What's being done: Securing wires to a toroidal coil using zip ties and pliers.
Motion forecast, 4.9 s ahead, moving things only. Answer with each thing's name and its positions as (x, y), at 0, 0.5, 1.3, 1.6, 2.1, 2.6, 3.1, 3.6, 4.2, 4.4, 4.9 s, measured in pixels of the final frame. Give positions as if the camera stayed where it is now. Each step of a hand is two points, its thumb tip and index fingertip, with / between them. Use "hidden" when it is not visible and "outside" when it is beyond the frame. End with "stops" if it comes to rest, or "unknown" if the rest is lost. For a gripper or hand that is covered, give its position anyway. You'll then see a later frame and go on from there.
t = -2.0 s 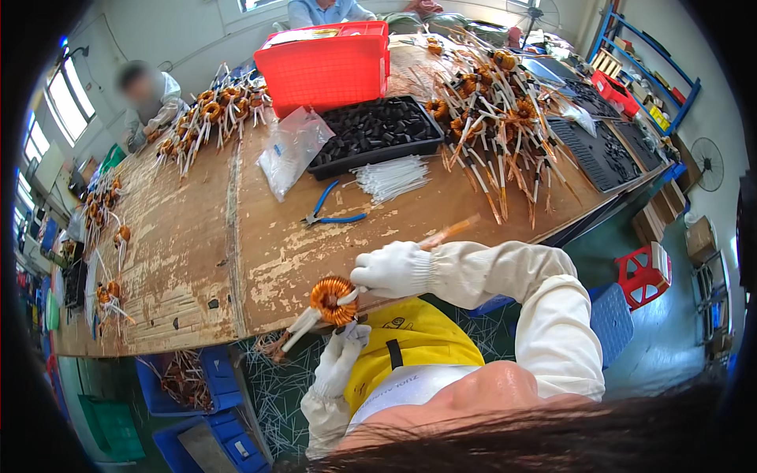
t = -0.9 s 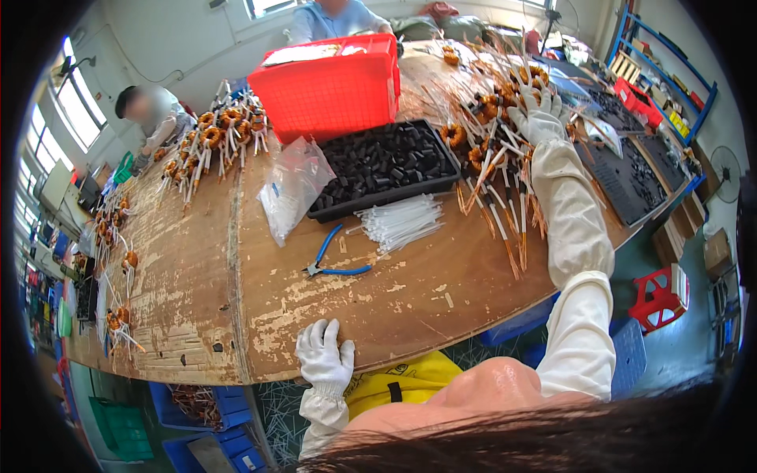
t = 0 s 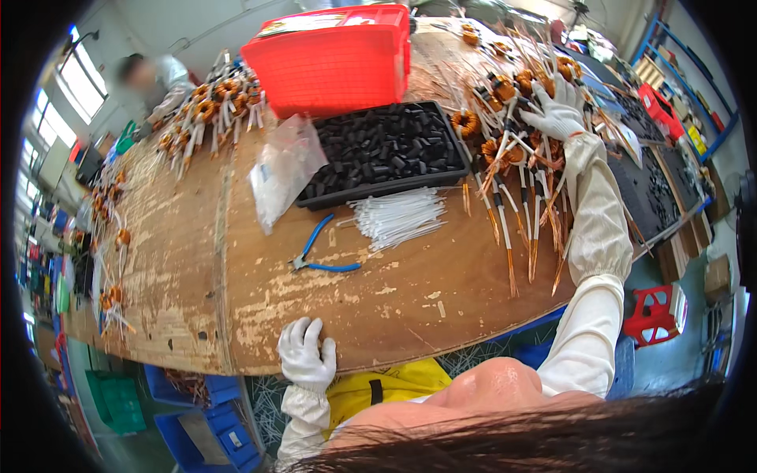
copper toroidal coil with white leads: (116, 296) (116, 296) (116, 296) (116, 296) (116, 296) (120, 293) (93, 332) (241, 364) (294, 340) (294, 340) (309, 324)
left hand: (329, 341)/(319, 322) (336, 334)/(322, 319) (199, 322)/(189, 312) (171, 291)/(162, 287) (126, 306)/(115, 302) (124, 310)/(128, 316) (121, 371)/(124, 363) (220, 395)/(217, 391) (249, 362)/(229, 336) (274, 348)/(245, 317) (299, 321)/(285, 305)
right hand: (527, 118)/(541, 83) (518, 90)/(509, 64) (223, 308)/(205, 283) (221, 316)/(206, 295) (225, 312)/(209, 290) (220, 316)/(207, 295) (212, 318)/(195, 296) (269, 244)/(252, 268) (534, 244)/(526, 235) (385, 295)/(369, 287) (335, 314)/(348, 306)

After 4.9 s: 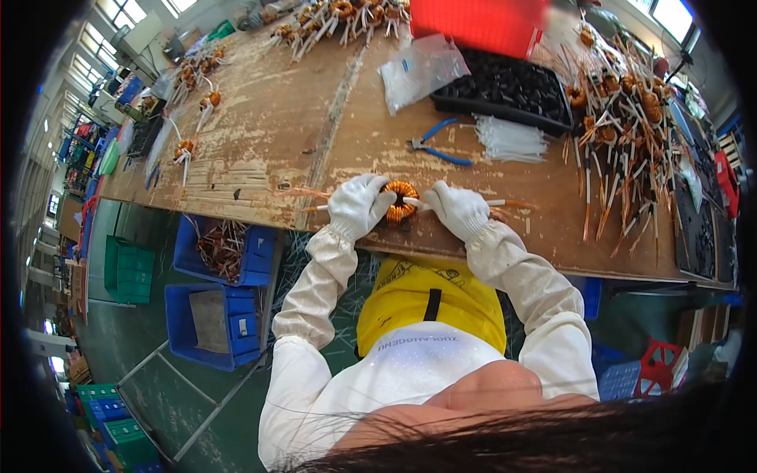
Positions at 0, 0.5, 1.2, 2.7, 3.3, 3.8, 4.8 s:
copper toroidal coil with white leads: (399, 201) (396, 200) (402, 205) (395, 205) (374, 206) (379, 209) (380, 210)
left hand: (392, 194)/(380, 178) (355, 205)/(348, 199) (340, 217)/(335, 210) (311, 172)/(307, 171) (430, 214)/(433, 205) (439, 220)/(435, 210) (443, 216)/(437, 211)
right hand: (426, 199)/(439, 198) (426, 211)/(430, 202) (424, 219)/(438, 211) (482, 211)/(496, 205) (529, 153)/(537, 150) (510, 87)/(510, 79) (486, 74)/(492, 72)

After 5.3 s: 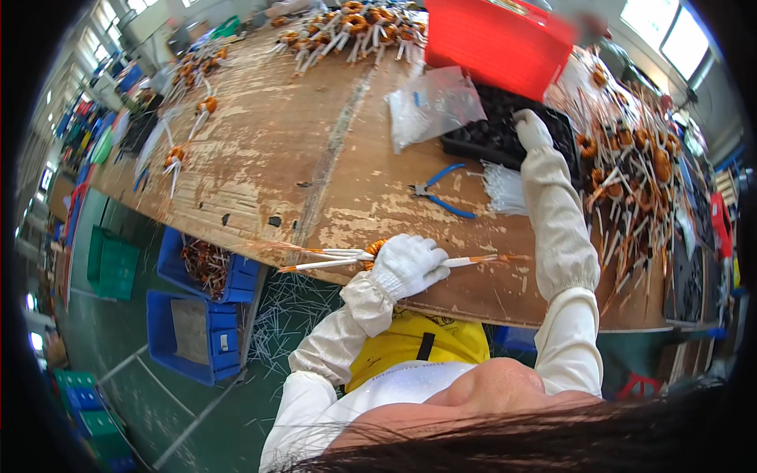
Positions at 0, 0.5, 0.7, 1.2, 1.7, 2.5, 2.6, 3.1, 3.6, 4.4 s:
copper toroidal coil with white leads: (377, 254) (381, 258) (381, 253) (382, 254) (385, 254) (388, 258) stops
short black sleeve: hidden hidden hidden (501, 282) (491, 266) (519, 261) (528, 262) (526, 258) stops
left hand: (444, 272)/(438, 263) (445, 278)/(444, 268) (443, 262)/(440, 259) (464, 258)/(463, 249) (478, 256)/(477, 257) (503, 253)/(497, 258) (504, 250)/(499, 255) (506, 257)/(499, 255) (503, 254)/(501, 254) (505, 250)/(504, 253)
right hand: (519, 119)/(516, 114) (507, 115)/(513, 116) (525, 116)/(526, 115) (509, 264)/(498, 256) (505, 256)/(490, 246) (534, 253)/(522, 245) (539, 256)/(531, 243) (515, 259)/(517, 252) (537, 251)/(530, 243) (525, 257)/(531, 241)

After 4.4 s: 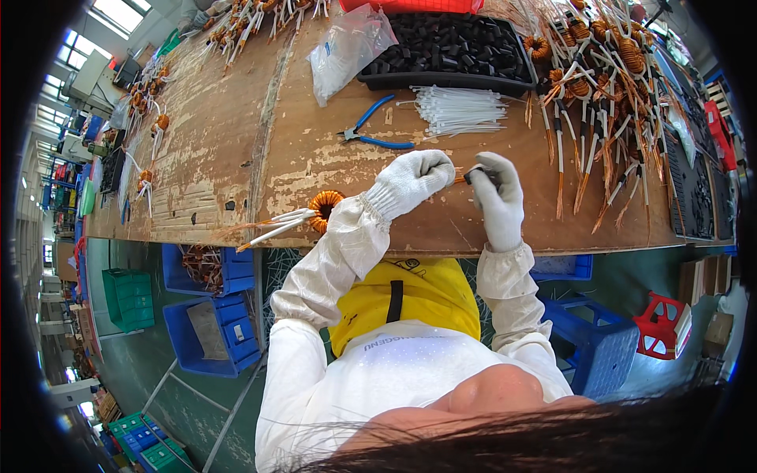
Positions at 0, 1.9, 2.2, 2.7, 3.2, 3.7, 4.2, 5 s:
short black sleeve: (472, 176) (460, 165) (455, 166) (451, 166) (449, 171) (445, 166) (437, 167) (438, 168)
left hand: (448, 173)/(451, 176) (443, 176)/(441, 168) (442, 176)/(439, 169) (408, 192)/(405, 177) (409, 189)/(409, 181) (412, 188)/(409, 180) (409, 188)/(408, 180) (393, 200)/(388, 193)
right hand: (474, 175)/(478, 156) (468, 169)/(473, 157) (462, 171)/(467, 155) (451, 172)/(453, 154) (451, 165)/(449, 165) (452, 164)/(448, 155) (441, 168)/(437, 161) (450, 163)/(444, 166)

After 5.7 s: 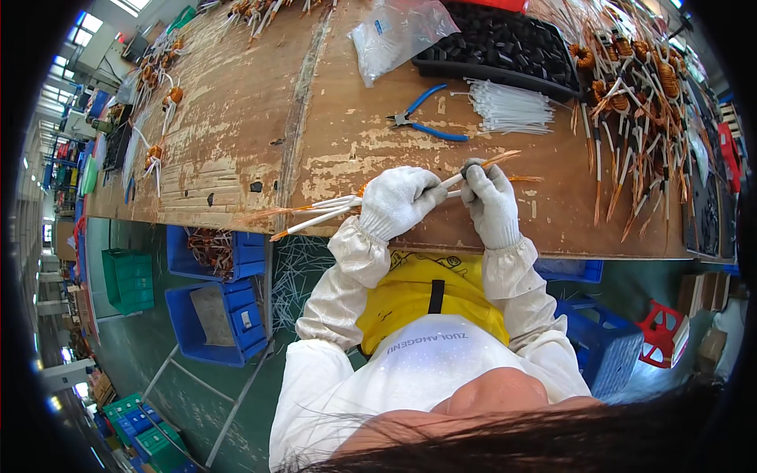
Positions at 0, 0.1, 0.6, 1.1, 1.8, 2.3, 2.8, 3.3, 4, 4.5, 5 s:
copper toroidal coil with white leads: (369, 199) (370, 198) (368, 201) (367, 202) (376, 193) (366, 198) (363, 191) (362, 196) (370, 198) (385, 192) (389, 205)
short black sleeve: (468, 170) (469, 175) (465, 179) (440, 186) (453, 183) (433, 187) (425, 189) (431, 192) (422, 186) (440, 208) (446, 212)
short black sleeve: hidden hidden hidden hidden hidden hidden (471, 188) hidden hidden hidden (518, 223)
left hand: (441, 193)/(436, 188) (440, 194)/(435, 188) (436, 195)/(430, 188) (435, 195)/(430, 189) (458, 190)/(455, 176) (436, 194)/(430, 186) (423, 198)/(423, 187) (425, 198)/(429, 186) (371, 194)/(378, 170) (385, 201)/(409, 196) (435, 211)/(448, 195)
right hand: (473, 167)/(468, 163) (474, 170)/(468, 168) (477, 170)/(470, 175) (448, 182)/(445, 180) (464, 179)/(458, 178) (458, 181)/(453, 181) (454, 185)/(448, 182) (457, 185)/(445, 182) (455, 248)/(445, 243) (470, 230)/(456, 216) (528, 196)/(514, 188)

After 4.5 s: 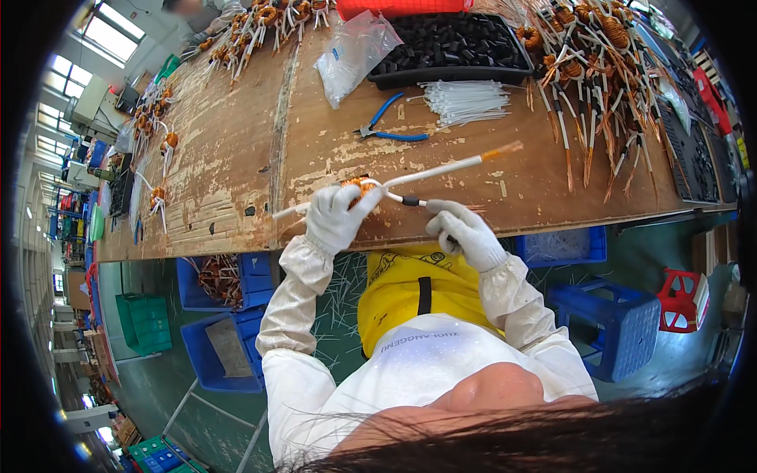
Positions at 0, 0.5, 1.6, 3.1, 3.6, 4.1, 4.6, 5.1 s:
short black sleeve: hidden (490, 202) hidden (537, 172) (534, 170) (537, 163) stops
left hand: (361, 204)/(379, 194) (406, 204)/(412, 187) (509, 185)/(505, 178) (514, 178)/(514, 172) (515, 170)/(516, 163) (511, 169)/(513, 160) (509, 167)/(512, 159) (516, 169)/(517, 161)
right hand: (442, 216)/(430, 207) (492, 174)/(479, 170) (519, 179)/(516, 173) (548, 176)/(543, 163) (544, 171)/(536, 159) (546, 165)/(537, 151) stops

